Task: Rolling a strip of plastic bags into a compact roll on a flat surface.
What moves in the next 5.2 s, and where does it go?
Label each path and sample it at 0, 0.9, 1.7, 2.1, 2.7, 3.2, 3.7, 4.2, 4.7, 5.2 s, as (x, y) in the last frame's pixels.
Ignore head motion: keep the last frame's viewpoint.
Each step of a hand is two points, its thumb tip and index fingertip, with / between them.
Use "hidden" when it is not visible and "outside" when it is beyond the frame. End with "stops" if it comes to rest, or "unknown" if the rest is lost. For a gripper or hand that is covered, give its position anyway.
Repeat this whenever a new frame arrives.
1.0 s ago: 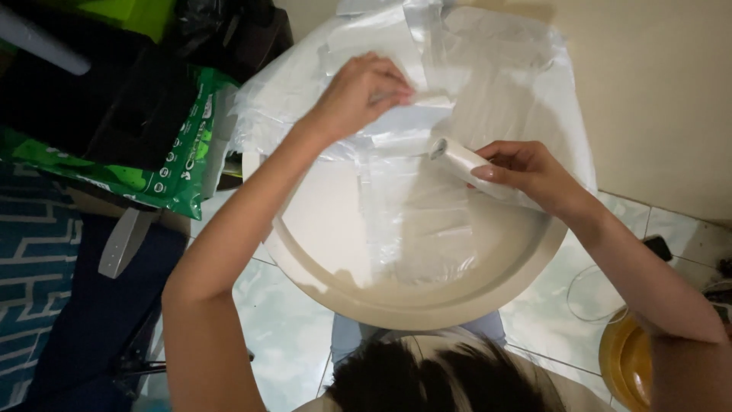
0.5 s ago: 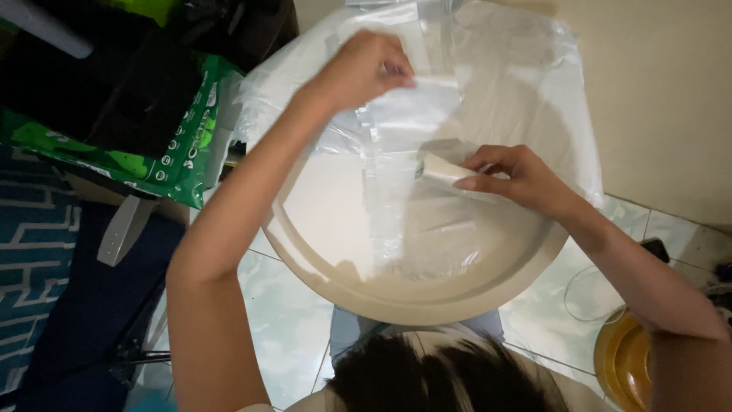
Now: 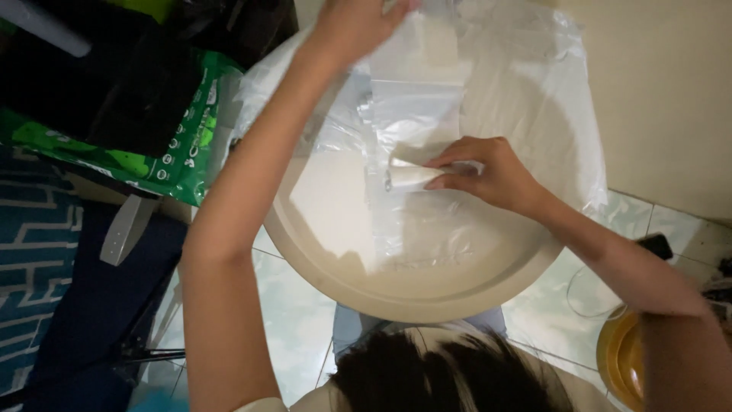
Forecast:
roll of translucent white plastic bags: (426, 175) (438, 172) (451, 181) (436, 167) (425, 196) (420, 207) (421, 206) (428, 206) (428, 205) (436, 205)
right hand: (434, 188)/(430, 165) (453, 183)/(450, 152) (466, 183)/(464, 156) (453, 179)/(446, 151) (429, 204)/(425, 188) (422, 207)/(418, 194) (420, 209)/(417, 194) (428, 206)/(424, 194) stops

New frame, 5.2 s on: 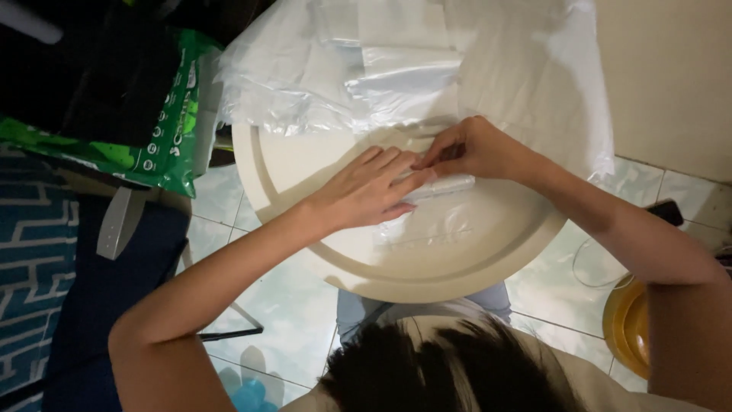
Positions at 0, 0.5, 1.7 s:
left hand: (414, 206)/(430, 174) (411, 194)/(426, 179) (408, 200)/(409, 173)
right hand: (426, 183)/(423, 169) (427, 179)/(424, 167) (451, 182)/(447, 169)

